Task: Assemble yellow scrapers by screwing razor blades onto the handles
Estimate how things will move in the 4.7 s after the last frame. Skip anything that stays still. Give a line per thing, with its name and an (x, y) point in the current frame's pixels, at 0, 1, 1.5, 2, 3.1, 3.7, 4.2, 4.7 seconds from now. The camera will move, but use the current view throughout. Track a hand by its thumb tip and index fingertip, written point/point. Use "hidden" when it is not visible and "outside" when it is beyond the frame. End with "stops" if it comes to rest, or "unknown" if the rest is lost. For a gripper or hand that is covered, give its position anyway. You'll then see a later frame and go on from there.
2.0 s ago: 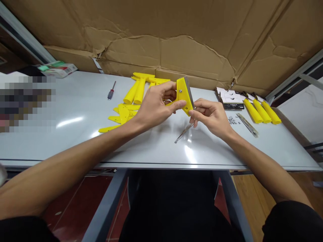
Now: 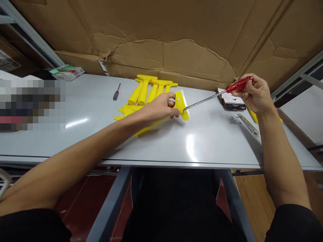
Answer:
yellow scraper with fitted blade: (177, 108) (178, 108) (179, 109) (182, 110) (184, 114) (184, 116) (167, 114) (166, 114)
long red-handled screwdriver: (222, 92) (224, 93) (225, 93) (237, 82) (237, 82) (236, 85) (235, 93) (232, 94)
left hand: (182, 115)/(181, 105) (187, 122)/(184, 106) (189, 121)/(185, 107) (187, 122)/(184, 109) (189, 125)/(189, 114) (190, 127)/(183, 116) (187, 129)/(191, 134) (186, 129)/(188, 134)
right hand: (246, 81)/(241, 79) (245, 83)/(240, 80) (249, 82)/(243, 79) (269, 73)/(259, 71) (273, 69)/(261, 69) (265, 66)/(256, 71) (268, 63)/(260, 65) (266, 62)/(256, 64)

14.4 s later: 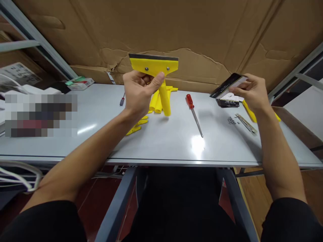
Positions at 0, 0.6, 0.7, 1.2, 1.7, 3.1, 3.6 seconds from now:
yellow scraper with fitted blade: (160, 79) (157, 76) (157, 76) (171, 82) (177, 81) (195, 107) (197, 105)
black and white cardboard sleeve: (228, 86) (201, 100) (202, 103) (194, 103) (204, 98) (195, 104) (187, 101)
left hand: (167, 74)/(160, 75) (149, 62)/(148, 68) (149, 62)/(148, 68) (161, 76)/(161, 78) (165, 78)/(164, 80) (193, 115)/(190, 99) (184, 103)/(181, 102)
right hand: (228, 91)/(231, 85) (212, 95)/(203, 97) (210, 101)/(202, 99) (209, 95)/(197, 103) (207, 105)/(206, 98) (193, 108)/(201, 87) (200, 111)/(187, 104)

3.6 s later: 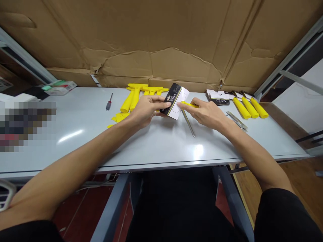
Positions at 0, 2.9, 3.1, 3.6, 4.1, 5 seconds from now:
yellow scraper with fitted blade: (186, 106) (250, 107) stops
black and white cardboard sleeve: (175, 101) hidden (243, 95) stops
yellow T-shaped scraper handle: (128, 101) (128, 101) (125, 106) (128, 92) (133, 89) (195, 94)
left hand: (174, 104)/(171, 103) (136, 94)/(128, 92) (147, 96)/(133, 98) (133, 88)/(129, 96) (135, 87)/(133, 92) (159, 110)/(161, 98)
right hand: (191, 111)/(178, 104) (225, 92)/(221, 90) (222, 95)/(218, 93) (213, 95)/(208, 94) (201, 100)/(197, 100) (198, 99)/(190, 98)

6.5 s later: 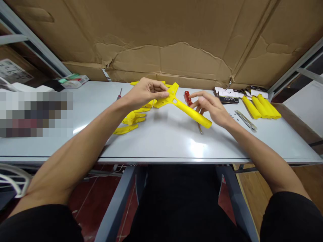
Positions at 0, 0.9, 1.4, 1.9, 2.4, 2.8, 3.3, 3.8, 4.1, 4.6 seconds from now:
yellow T-shaped scraper handle: (183, 107) (179, 123) (183, 123) (173, 118) (168, 121) (169, 123) (169, 125) (175, 120) (178, 118) (175, 110)
steel razor blade: hidden (246, 119) (248, 97) (197, 93) (192, 101) (202, 98) (206, 97) (195, 111) (192, 113) (186, 106)
left hand: (171, 95)/(169, 96) (180, 105)/(179, 97) (182, 110)/(181, 94) (186, 99)/(186, 94) (190, 105)/(187, 102) (194, 109)/(189, 108) (193, 117)/(190, 114) (196, 122)/(189, 120) (198, 120)/(188, 120) (195, 113)/(184, 112)
right hand: (197, 99)/(190, 99) (240, 116)/(238, 109) (248, 93)/(245, 87) (208, 99)/(208, 90) (200, 105)/(201, 103) (211, 94)/(211, 97) (203, 105)/(208, 98) (192, 114)/(196, 106) (189, 116)/(192, 106) (192, 108)/(192, 109)

